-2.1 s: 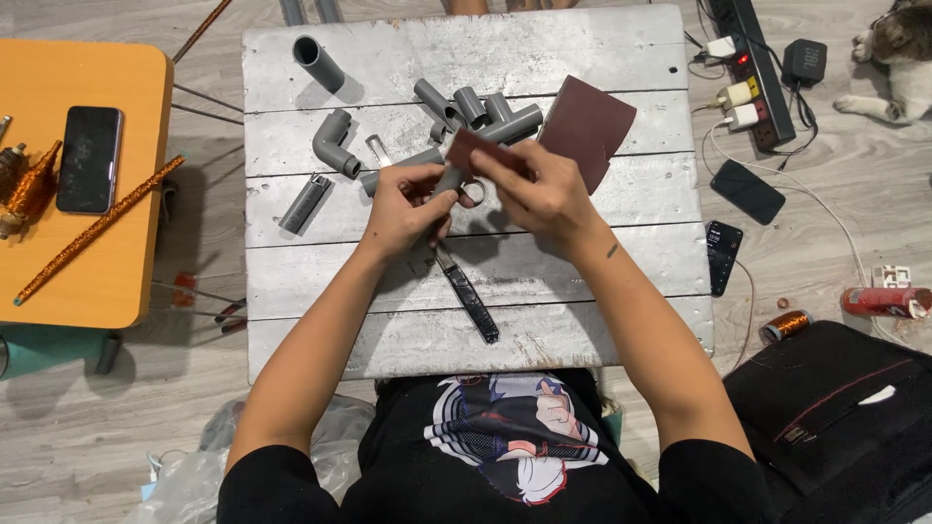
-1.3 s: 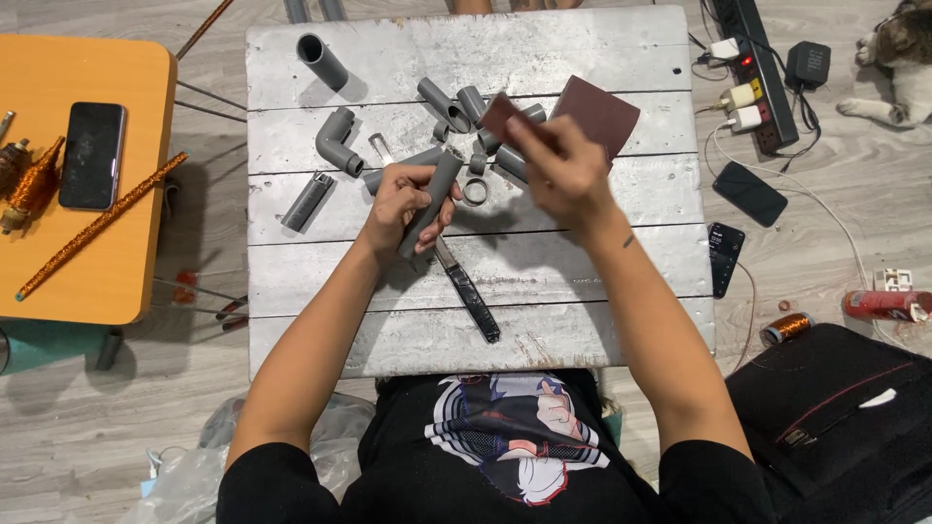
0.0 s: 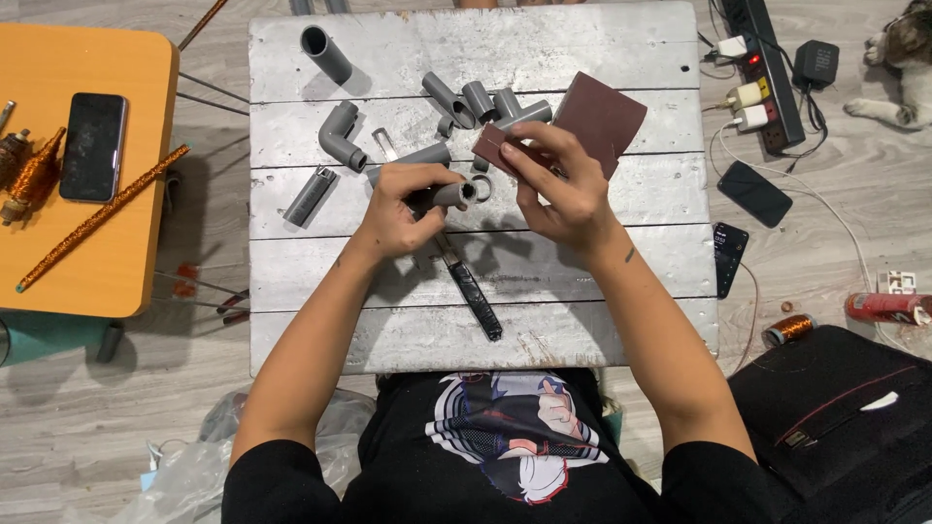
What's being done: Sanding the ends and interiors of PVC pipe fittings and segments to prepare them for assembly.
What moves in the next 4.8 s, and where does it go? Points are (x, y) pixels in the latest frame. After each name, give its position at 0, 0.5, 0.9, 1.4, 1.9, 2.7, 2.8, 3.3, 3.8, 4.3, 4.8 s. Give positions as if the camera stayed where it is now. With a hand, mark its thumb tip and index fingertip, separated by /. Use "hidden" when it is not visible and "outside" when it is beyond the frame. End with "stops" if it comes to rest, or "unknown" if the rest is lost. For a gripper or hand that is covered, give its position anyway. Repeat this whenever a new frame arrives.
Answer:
short gray PVC pipe: (440, 195) (437, 184) (444, 179) (446, 182) (455, 184) (445, 186) (453, 184) (450, 181) (454, 179) (446, 185) (455, 197)
small folded maroon sandpaper: (508, 153) (471, 157) (484, 147) (508, 117) (495, 136) (481, 147) (480, 145) (495, 138) (496, 130) (480, 150) (502, 142)
left hand: (446, 199)/(474, 187) (447, 181)/(466, 174) (453, 182)/(470, 153) (448, 192)/(466, 157) (455, 193)/(474, 176) (448, 182)/(468, 182) (456, 186)/(475, 185) (448, 190)/(471, 172) (462, 191)/(470, 160) (444, 185)/(475, 175) (440, 207)/(474, 196)
right hand: (520, 163)/(498, 146) (473, 180)/(448, 175) (493, 170)/(472, 161) (532, 141)/(506, 117) (511, 154)/(491, 110) (510, 171)/(474, 132) (508, 171)/(471, 133) (524, 160)/(490, 112) (525, 152)/(493, 110) (494, 173)/(465, 168) (516, 141)/(493, 141)

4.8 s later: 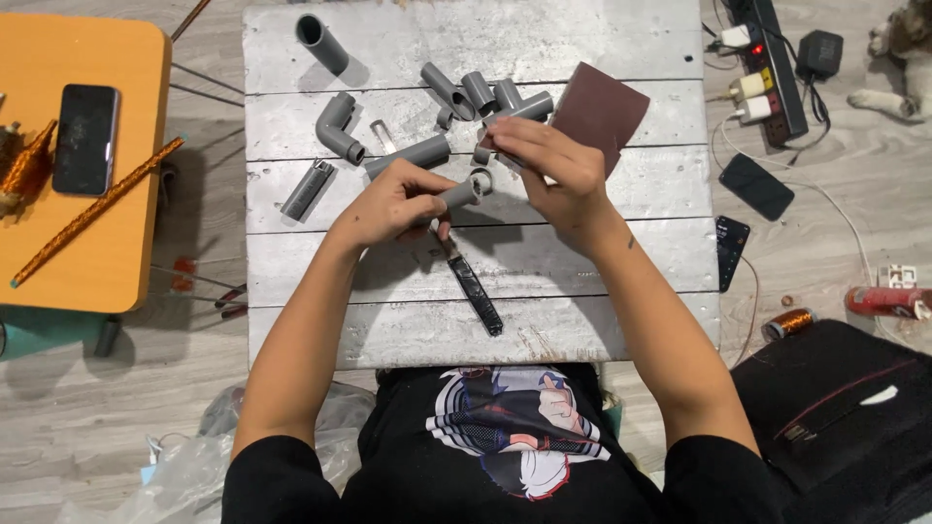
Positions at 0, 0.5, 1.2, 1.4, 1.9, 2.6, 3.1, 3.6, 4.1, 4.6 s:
short gray PVC pipe: (453, 196) (440, 202) (441, 179) (442, 177) (458, 173) (451, 167) (437, 186) (453, 176) (453, 164) (445, 162)
small folded maroon sandpaper: (499, 141) (453, 180) (457, 148) (460, 140) (480, 146) (478, 148) (463, 172) (484, 146) (511, 116) (476, 145)
left hand: (437, 207)/(472, 196) (429, 207)/(462, 205) (448, 178)/(445, 199) (451, 174)/(444, 198) (463, 189)/(463, 156) (458, 173)/(456, 142) (464, 179)/(471, 151) (463, 185)/(466, 152) (454, 176)/(457, 144) (455, 165)/(451, 134)
right hand: (514, 141)/(491, 140) (489, 215)/(454, 191) (475, 185)/(453, 134) (482, 175)/(458, 128) (497, 186)/(472, 126) (491, 192)/(467, 122) (490, 182)/(460, 181) (513, 150)/(481, 138) (535, 132)/(508, 108) (497, 155)/(470, 142)

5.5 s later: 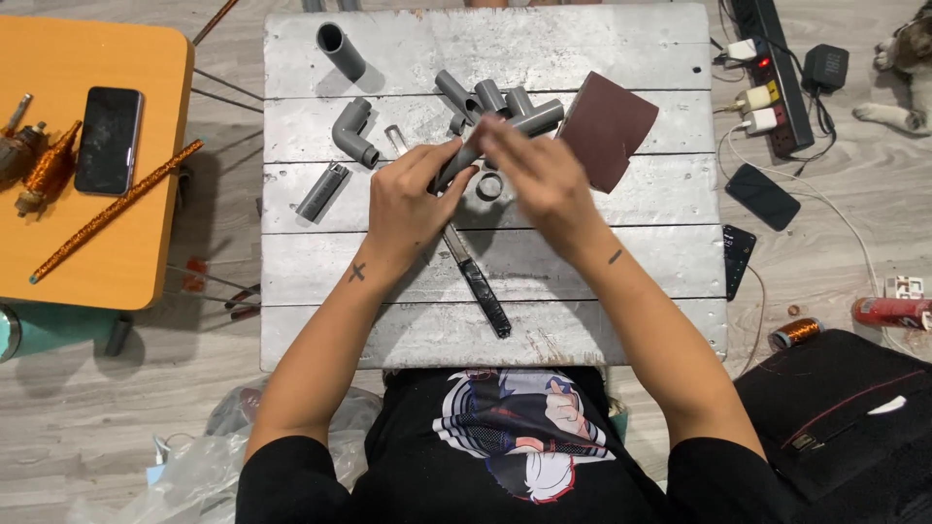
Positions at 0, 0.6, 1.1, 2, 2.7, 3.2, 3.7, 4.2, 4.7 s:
short gray PVC pipe: (456, 164) (457, 165) (455, 169) (461, 162) (462, 159) (454, 142) (458, 155) (472, 157) (478, 165)
small folded maroon sandpaper: (486, 137) (521, 112) (474, 165) (608, 158) (556, 117) (491, 107) (480, 132) (490, 126) (487, 124)
left hand: (471, 164)/(462, 141) (468, 169)/(462, 146) (472, 183)/(471, 155) (478, 168)/(478, 141) (482, 168)/(480, 142) (468, 157)/(473, 131) (469, 156)/(482, 148) (478, 162)/(489, 148) (485, 170)/(491, 192)
right hand: (507, 150)/(480, 137) (533, 128)/(514, 115) (485, 183)/(466, 177) (634, 174)/(632, 123) (580, 131)/(613, 112) (524, 146)/(503, 98) (507, 157)/(474, 149) (517, 144)/(488, 127) (517, 148)/(486, 119)

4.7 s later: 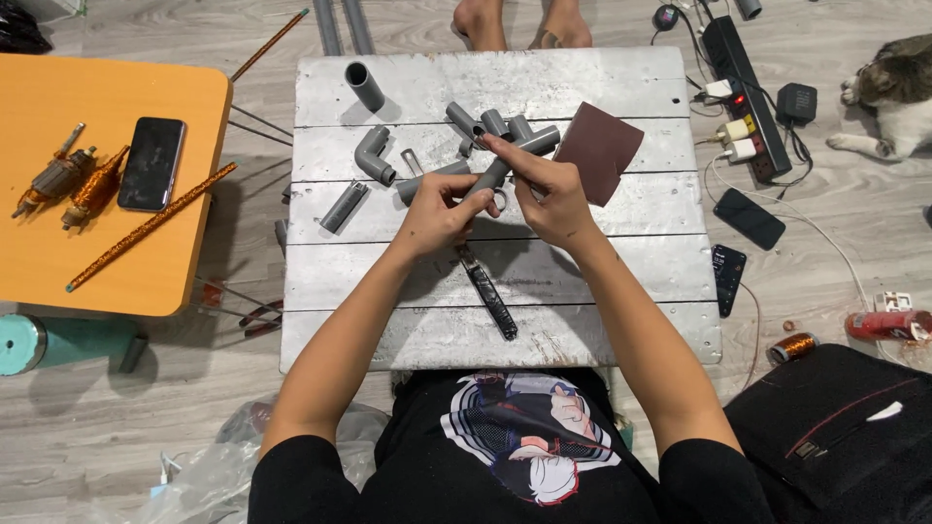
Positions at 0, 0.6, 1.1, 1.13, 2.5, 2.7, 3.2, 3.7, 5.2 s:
short gray PVC pipe: (482, 186) (469, 178) (465, 176) (465, 176) (458, 164) (460, 169) (492, 196) (478, 198) (468, 183)
small folded maroon sandpaper: (491, 147) (512, 141) (492, 144) (484, 144) (482, 143) (484, 139) (503, 147) (516, 150) (501, 171)
left hand: (488, 190)/(493, 210) (486, 184)/(477, 161) (469, 168)/(479, 163) (470, 169)/(480, 164) (466, 164)/(473, 145) (473, 171)/(478, 156) (503, 203)/(508, 187) (487, 205)/(498, 181) (480, 191)/(477, 170)
right hand: (517, 168)/(490, 141) (522, 159)/(504, 125) (518, 167)/(494, 145) (516, 167)/(490, 146) (504, 172)/(483, 134) (503, 165)/(482, 126) (517, 170)/(493, 128) (536, 157)/(514, 133) (517, 182)/(497, 154)

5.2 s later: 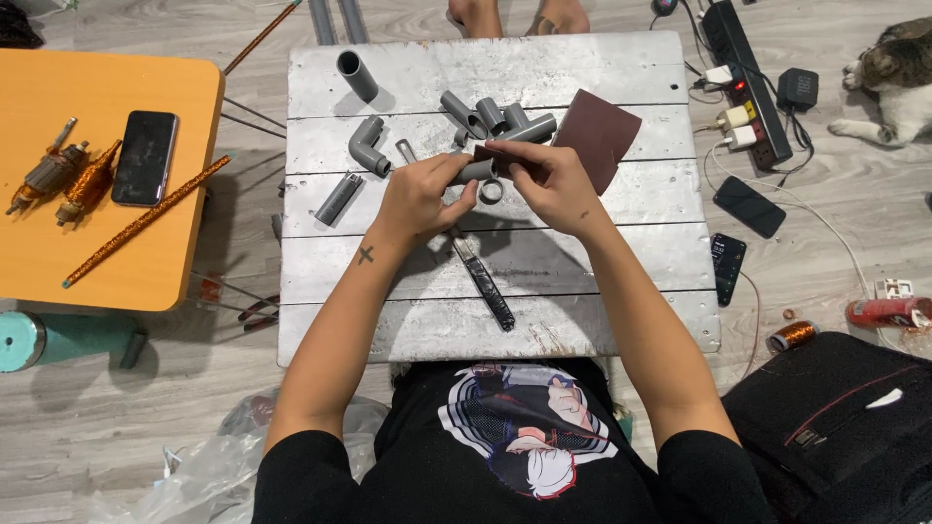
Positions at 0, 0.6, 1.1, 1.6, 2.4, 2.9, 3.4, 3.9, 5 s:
short gray PVC pipe: (465, 173) (468, 177) (455, 168) (466, 175) (461, 171) (457, 166) (456, 156) (458, 155) (469, 165)
small folded maroon sandpaper: (498, 160) (489, 165) (476, 149) (496, 136) (502, 143) (494, 144) (489, 143) (501, 136) (491, 143)
left hand: (476, 181)/(473, 160) (479, 189)/(469, 169) (467, 172)/(465, 151) (470, 178)/(479, 158) (472, 178)/(472, 155) (466, 172)/(469, 148) (462, 158)/(467, 136) (461, 155)/(466, 136) (479, 173)/(480, 149)
right hand: (515, 172)/(494, 143) (509, 172)/(476, 153) (492, 166)/(466, 155) (510, 151)/(489, 133) (518, 145)/(497, 139) (511, 156)/(490, 132) (511, 154)/(488, 127) (516, 147)/(496, 112) (503, 174)/(488, 127)

